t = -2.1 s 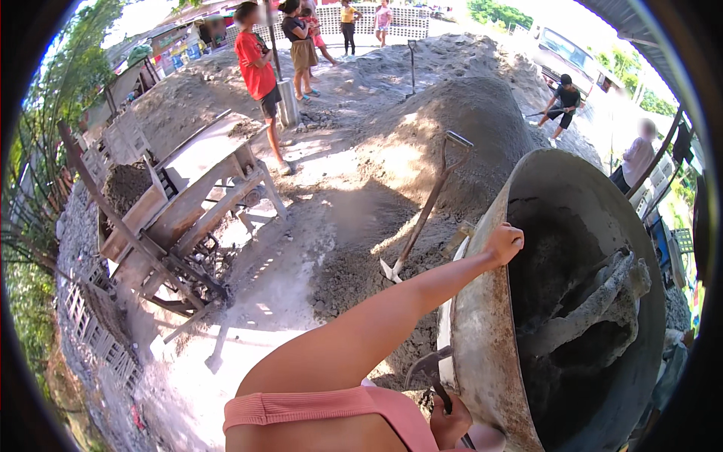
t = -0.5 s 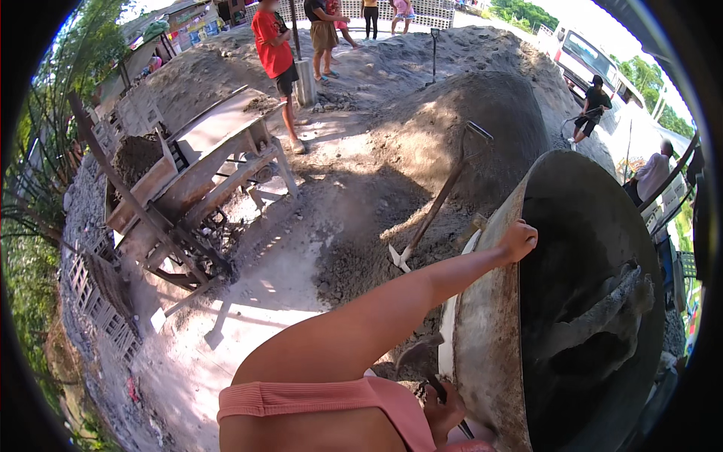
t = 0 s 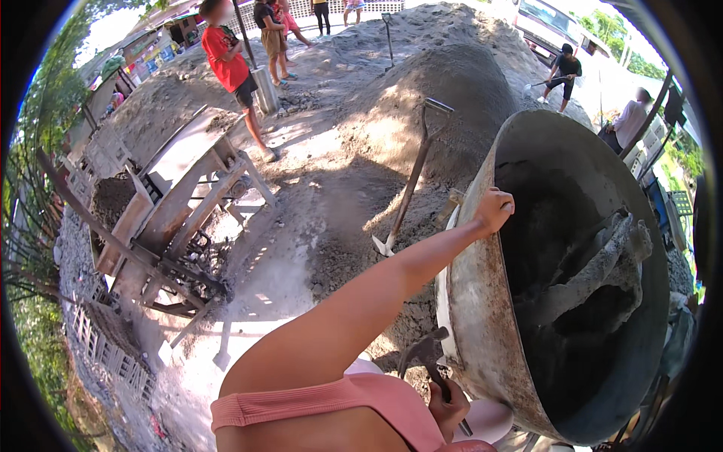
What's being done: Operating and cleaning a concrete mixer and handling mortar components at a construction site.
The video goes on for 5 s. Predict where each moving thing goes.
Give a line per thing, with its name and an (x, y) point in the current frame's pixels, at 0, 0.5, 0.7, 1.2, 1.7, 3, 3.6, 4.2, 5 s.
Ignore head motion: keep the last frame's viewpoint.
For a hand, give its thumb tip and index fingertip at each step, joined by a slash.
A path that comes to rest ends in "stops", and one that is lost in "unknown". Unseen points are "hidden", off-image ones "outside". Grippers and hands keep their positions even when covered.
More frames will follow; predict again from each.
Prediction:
black claw hammer: (437, 377) (458, 385) (431, 369) (438, 373) (466, 326) (497, 421) outside outside outside
left hand: (508, 207)/(509, 211) (509, 208)/(511, 212) (505, 205)/(508, 209) (506, 207)/(508, 211) (513, 206)/(514, 216) (510, 209)/(512, 215) (503, 203)/(505, 209) (496, 199)/(499, 206) (495, 199)/(499, 207)
right hand: (435, 385)/(445, 384) (455, 391)/(464, 393) (434, 376)/(446, 374) (434, 379)/(446, 378) (459, 328)/(465, 335) (493, 428)/(486, 426) outside outside outside

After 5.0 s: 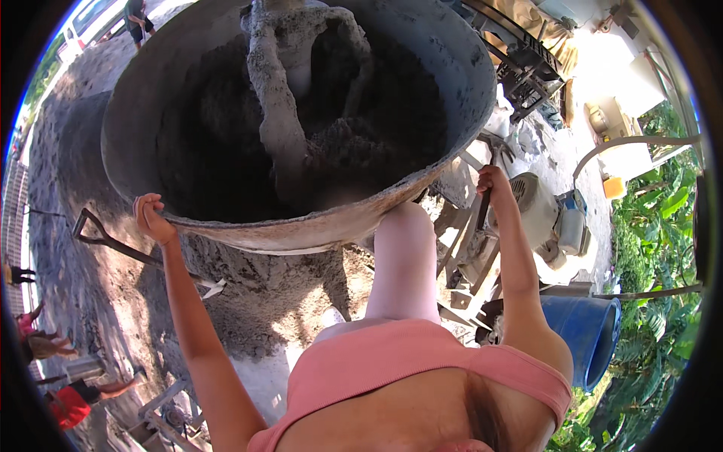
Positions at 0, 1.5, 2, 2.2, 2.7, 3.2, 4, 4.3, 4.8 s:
black claw hammer: (489, 175) (516, 203) (504, 199) (499, 197) (486, 193) (470, 188) (522, 195) (484, 177) (498, 156)
left hand: (148, 203)/(156, 197) (161, 175)/(160, 182) (169, 173)/(170, 178) (171, 170)/(173, 175) (165, 175)/(166, 177) (170, 173)/(167, 182) (158, 168)/(160, 173) stops
right hand: (480, 168)/(490, 172) (515, 210)/(502, 210) (423, 141)/(411, 153) (418, 142)/(406, 154) (492, 193)/(482, 194) (478, 193)/(467, 188) (519, 193)/(509, 190) (487, 181)/(475, 176) (500, 157)/(489, 160)

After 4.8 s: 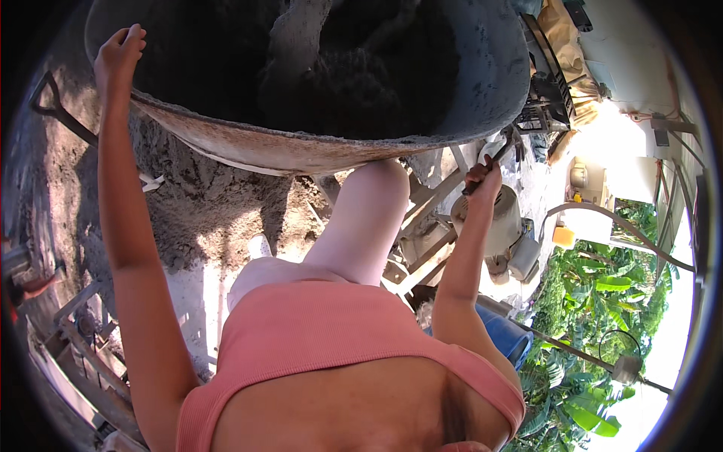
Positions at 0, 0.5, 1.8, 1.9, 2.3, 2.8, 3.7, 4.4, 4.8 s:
black claw hammer: (495, 159) (496, 161) (514, 201) (494, 175) (500, 190) (484, 162) (521, 182) (538, 147) (525, 123)
left hand: (138, 27)/(140, 33) (130, 29)/(136, 33) (133, 29)/(136, 35) (133, 29)/(136, 35) (132, 28)/(137, 34) (132, 30)/(137, 34) (133, 33)/(139, 40) (117, 42)/(125, 49) (103, 58)/(111, 61)
right hand: (496, 161)/(485, 158) (498, 164)/(491, 170) (508, 195)/(495, 192) (501, 175)/(490, 173) (497, 177)/(489, 178) (493, 165)/(483, 168) (518, 190)/(507, 188) (540, 153)/(535, 156) (528, 131)/(523, 140)

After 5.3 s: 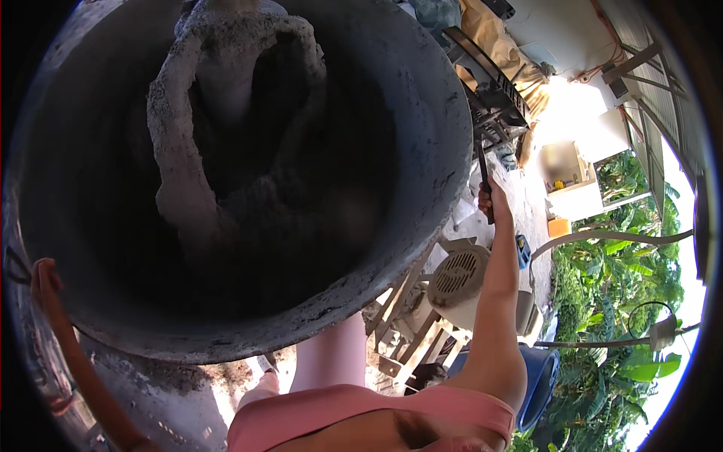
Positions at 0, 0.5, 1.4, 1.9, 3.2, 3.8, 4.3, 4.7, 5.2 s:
black claw hammer: (483, 169) (480, 177) (502, 183) (484, 172) (384, 387) (284, 421) (232, 429) (227, 430) (220, 385)
left hand: (42, 264)/(50, 264) (42, 263)/(49, 262) (43, 262)/(50, 263) (52, 251)/(61, 254) (65, 233)/(65, 239) (56, 275)/(59, 265) outside outside (181, 441)/(180, 432)
right hand: (490, 180)/(483, 193) (483, 173)/(480, 186) (496, 182)/(496, 187) (491, 174)/(484, 187) (377, 395)/(375, 398) (298, 431)/(304, 422) (237, 432)/(230, 423) (238, 427)/(230, 416) (231, 394)/(230, 381)

